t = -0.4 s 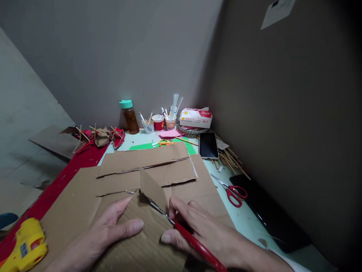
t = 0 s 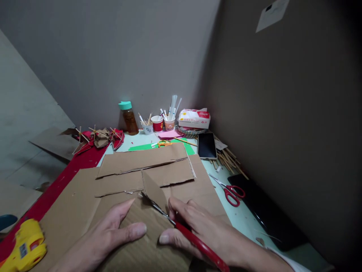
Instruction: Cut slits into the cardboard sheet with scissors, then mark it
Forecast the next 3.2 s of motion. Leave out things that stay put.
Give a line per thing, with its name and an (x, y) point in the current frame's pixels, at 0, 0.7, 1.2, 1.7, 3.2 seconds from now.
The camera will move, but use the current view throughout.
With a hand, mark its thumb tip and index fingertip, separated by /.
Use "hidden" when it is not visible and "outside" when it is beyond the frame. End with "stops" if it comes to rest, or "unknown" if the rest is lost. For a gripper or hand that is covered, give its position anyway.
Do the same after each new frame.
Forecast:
large red-handled scissors: (178, 226) (178, 226) (177, 227) (178, 228) (178, 172)
brown cardboard sheet: (146, 249) (149, 252) (152, 258) (157, 260) hidden
small cardboard offcut: (154, 190) (156, 192) (155, 194) (151, 198) hidden
left hand: (147, 216)/(147, 198) (156, 225)/(158, 199) (154, 229)/(154, 203) (153, 230)/(153, 204) unknown
right hand: (157, 245)/(172, 228) (152, 243)/(172, 229) (150, 250)/(172, 228) (152, 251)/(173, 225) (169, 178)/(171, 168)

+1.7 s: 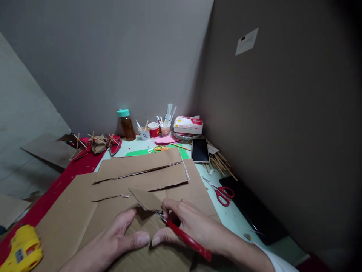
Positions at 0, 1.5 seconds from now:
large red-handled scissors: (171, 225) (172, 175)
right hand: (147, 246)/(167, 224) (164, 180)/(166, 171)

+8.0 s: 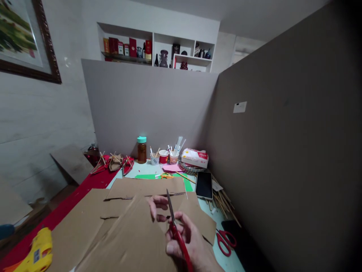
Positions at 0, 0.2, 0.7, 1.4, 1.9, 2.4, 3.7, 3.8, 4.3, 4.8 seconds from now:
large red-handled scissors: (175, 230) (181, 217) (198, 231) (200, 239) (201, 211) (177, 210) (169, 227) stops
brown cardboard sheet: (158, 225) (159, 227) (129, 232) (128, 238) (144, 227) (122, 209) (109, 205) (109, 206) (111, 206) (114, 209)
right hand: (166, 247)/(171, 223) (169, 230)/(176, 216) (185, 245)/(181, 224) (188, 247)/(188, 239) (187, 210)/(190, 206) (161, 204)/(170, 202) unknown

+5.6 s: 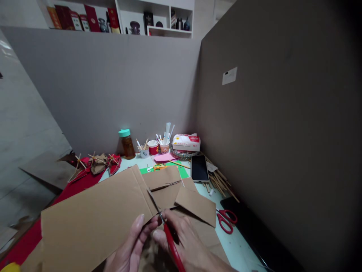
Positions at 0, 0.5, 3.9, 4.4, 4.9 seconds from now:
large red-handled scissors: (166, 227) (165, 229) (192, 203) (181, 254) (168, 262)
brown cardboard sheet: (95, 222) (97, 225) (140, 211) (136, 245) outside
left hand: (143, 217)/(149, 216) (144, 216)/(150, 216) (110, 208)/(118, 197) (112, 226)/(118, 212) (122, 230)/(125, 227)
right hand: (148, 232)/(160, 237) (148, 233)/(153, 236) (170, 197)/(178, 187) (168, 206)/(176, 205) (160, 231)/(172, 230)

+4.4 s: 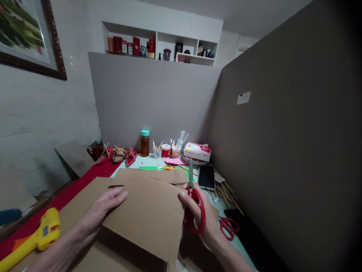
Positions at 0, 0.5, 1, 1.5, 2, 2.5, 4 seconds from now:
large red-handled scissors: (192, 195) (180, 209) (186, 205) (187, 205) (211, 230) (225, 243) (225, 243)
brown cardboard sheet: (147, 215) (143, 252) (131, 251) (131, 243) stops
left hand: (134, 192)/(135, 189) (136, 205)/(136, 207) outside outside outside/(176, 266) outside/(174, 264) outside/(170, 263)
right hand: (178, 189)/(183, 194) (167, 211)/(176, 215) (193, 221)/(189, 214) (199, 220)/(196, 219) (223, 247)/(219, 238) (172, 218)/(171, 211) (190, 271)/(187, 271)

